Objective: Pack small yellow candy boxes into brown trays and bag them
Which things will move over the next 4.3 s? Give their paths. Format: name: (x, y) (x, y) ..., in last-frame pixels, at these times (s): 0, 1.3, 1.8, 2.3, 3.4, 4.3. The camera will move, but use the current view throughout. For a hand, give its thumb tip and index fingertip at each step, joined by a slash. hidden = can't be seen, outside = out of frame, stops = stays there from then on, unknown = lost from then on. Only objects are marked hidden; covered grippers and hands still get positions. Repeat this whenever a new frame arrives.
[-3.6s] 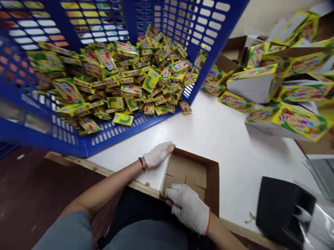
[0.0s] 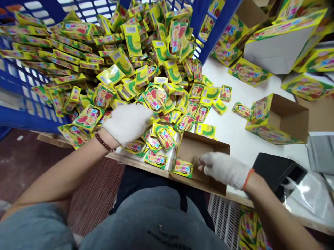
small yellow candy box: hidden (202, 141) (183, 153) (188, 158) stops
small yellow candy box: hidden hidden (165, 167) (204, 166) (192, 147) (196, 149)
left hand: (146, 121)/(148, 121) (188, 152)/(184, 143) (159, 147)/(165, 146) (178, 158)/(190, 142) (172, 153)/(174, 146) (173, 147)/(174, 134)

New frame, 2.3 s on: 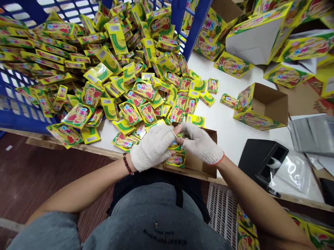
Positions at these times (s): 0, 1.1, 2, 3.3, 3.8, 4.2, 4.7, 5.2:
small yellow candy box: hidden (165, 138) (166, 135) hidden (188, 163) (194, 163) stops
small yellow candy box: hidden hidden hidden hidden (158, 128) (196, 150) (199, 153) (199, 153)
small yellow candy box: hidden hidden hidden hidden hidden hidden (152, 117) (184, 128)
left hand: (167, 147)/(177, 131) (160, 142)/(162, 136) (161, 136)/(162, 125) (171, 163)/(169, 161) (154, 135)/(154, 127) (165, 138)/(164, 127) (152, 121)/(149, 114) (180, 133)/(176, 125)
right hand: (181, 139)/(179, 134) (186, 136)/(180, 129) (175, 147)/(173, 145) (190, 160)/(190, 156) (190, 161)/(188, 159) (195, 146)/(189, 143) (193, 149)/(192, 143) (200, 135)/(193, 132)

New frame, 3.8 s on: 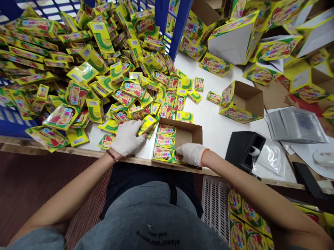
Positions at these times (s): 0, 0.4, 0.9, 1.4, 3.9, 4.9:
small yellow candy box: (147, 125) (184, 143) stops
small yellow candy box: hidden hidden (140, 115) (172, 124) hidden hidden
left hand: (144, 133)/(144, 125) (154, 134)/(153, 124) (141, 118)/(138, 111) (168, 128)/(164, 121) (191, 156)/(193, 140) (181, 155)/(181, 146)
right hand: (180, 155)/(179, 154) (184, 140)/(179, 138) (184, 144)/(182, 139) (188, 130)/(182, 128) (199, 126)/(196, 126) (184, 144)/(183, 140)

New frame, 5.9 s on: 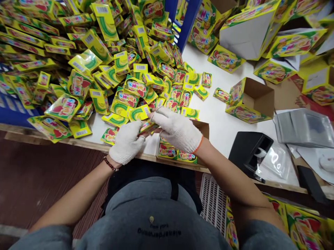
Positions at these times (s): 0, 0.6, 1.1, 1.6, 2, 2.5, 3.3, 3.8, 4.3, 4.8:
small yellow candy box: (150, 126) (166, 152) stops
small yellow candy box: (111, 137) (119, 139) (171, 140) (167, 137) (167, 138) (167, 138) (167, 138) (167, 138) (167, 138) hidden
small yellow candy box: hidden hidden hidden hidden hidden hidden (168, 126) (189, 155) (184, 154) (187, 155)
small yellow candy box: hidden hidden hidden hidden hidden hidden hidden (125, 139) (137, 135) (170, 133)
left hand: (147, 133)/(145, 128) (110, 146)/(117, 134) (153, 139)/(153, 125) unknown
right hand: (160, 125)/(150, 123) (174, 148)/(173, 150) (179, 138)/(176, 134) (174, 135)/(171, 135) (183, 125)/(181, 119) (177, 131)/(171, 125) (180, 130)/(174, 126) (195, 153)/(193, 150) (186, 153)/(183, 148) (190, 149)/(185, 149)

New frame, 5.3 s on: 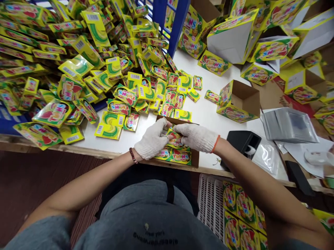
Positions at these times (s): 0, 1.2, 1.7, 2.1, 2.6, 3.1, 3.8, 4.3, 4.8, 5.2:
small yellow candy box: (175, 138) (184, 142) (184, 142) (184, 142) (184, 142) (184, 142) (184, 142) (184, 142) (184, 142) hidden
small yellow candy box: hidden (174, 127) (185, 122) (183, 131) hidden hidden (183, 130) stops
small yellow candy box: (183, 115) (183, 115) (183, 115) (183, 115) (183, 115) (183, 115) (197, 114) (197, 121) (185, 132) (170, 147)
small yellow candy box: hidden hidden hidden hidden hidden hidden (164, 92) (151, 107) (159, 113) (156, 117)
left hand: (172, 136)/(172, 129) (164, 134)/(170, 118) (185, 137)/(179, 136) (180, 150)/(176, 148) (190, 145)/(194, 137) (189, 132)/(185, 131) (161, 95)/(159, 84) (149, 110)/(144, 102) (153, 117)/(148, 111) (149, 121)/(145, 115)
right hand: (182, 139)/(176, 135) (179, 126)/(173, 121) (193, 122)/(192, 120) (190, 126)/(186, 126) (198, 126)/(191, 127) (193, 114)/(189, 113) (200, 117)/(199, 117) (209, 121)/(204, 113) unknown

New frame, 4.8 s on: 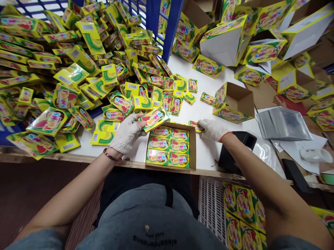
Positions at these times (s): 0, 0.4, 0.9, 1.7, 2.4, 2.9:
small yellow candy box: (182, 136) (167, 151) (156, 158) stops
small yellow candy box: (154, 119) (151, 122) (157, 132) (156, 143) stops
small yellow candy box: hidden hidden hidden (143, 104) (162, 130) (157, 130)
left hand: (148, 122)/(144, 117) (145, 126)/(141, 120) (150, 132)/(150, 126) (142, 110)/(140, 100) (142, 125)/(140, 116) (119, 116)/(131, 105)

